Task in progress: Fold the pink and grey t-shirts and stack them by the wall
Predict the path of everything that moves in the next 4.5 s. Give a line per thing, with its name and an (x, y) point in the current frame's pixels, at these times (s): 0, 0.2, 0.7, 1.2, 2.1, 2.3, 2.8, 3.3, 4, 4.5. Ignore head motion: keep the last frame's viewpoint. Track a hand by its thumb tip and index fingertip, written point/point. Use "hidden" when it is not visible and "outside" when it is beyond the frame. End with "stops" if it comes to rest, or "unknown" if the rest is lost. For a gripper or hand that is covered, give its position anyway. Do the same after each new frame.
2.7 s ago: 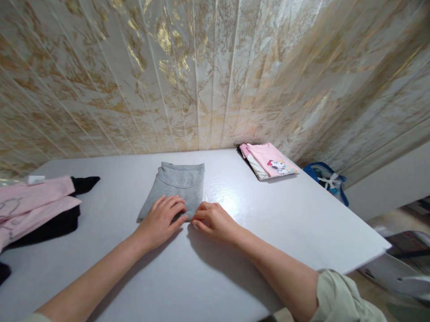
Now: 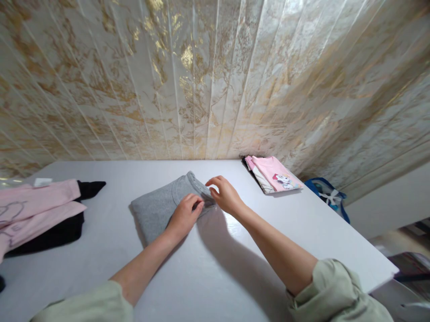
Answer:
folded grey t-shirt: (171, 206) (173, 211) (171, 213) (170, 213) (188, 219) (188, 219) (186, 219) (187, 220) (190, 221) (192, 225)
left hand: (203, 202)/(204, 207) (184, 189)/(187, 187) (176, 198)/(170, 187) (159, 192)/(160, 189) (175, 206)/(168, 211) (177, 208)/(171, 217) (173, 209)/(165, 215) (178, 214)/(174, 212) (187, 215)/(181, 206) (185, 217)/(181, 211)
right hand: (212, 191)/(205, 189) (197, 186)/(194, 180) (187, 192)/(190, 179) unknown

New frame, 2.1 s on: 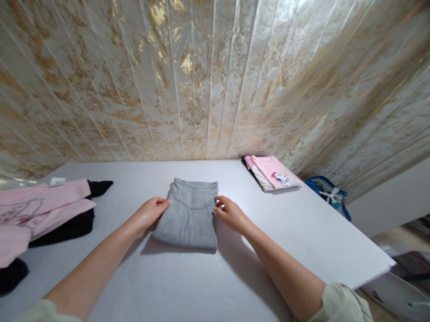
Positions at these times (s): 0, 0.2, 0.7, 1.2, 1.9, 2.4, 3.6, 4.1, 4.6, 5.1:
folded grey t-shirt: (189, 214) (189, 215) (188, 215) (188, 215) (191, 216) (193, 220) (201, 217) (250, 185) (282, 157) (274, 162)
left hand: (177, 202)/(171, 207) (179, 203)/(173, 212) (175, 205)/(168, 211) (181, 209)/(177, 208) (189, 210)/(183, 202) (186, 212)/(183, 207) (205, 222)/(198, 202) (186, 207)/(183, 198) (188, 207)/(185, 201) (187, 207)/(185, 202)
right hand: (216, 208)/(214, 199) (215, 210)/(216, 200) (209, 210)/(213, 198) (210, 213)/(213, 208) (209, 206)/(205, 197) (209, 213)/(207, 198) (200, 219)/(204, 213) (253, 184)/(252, 181) (286, 157)/(285, 154) (278, 160)/(278, 158)

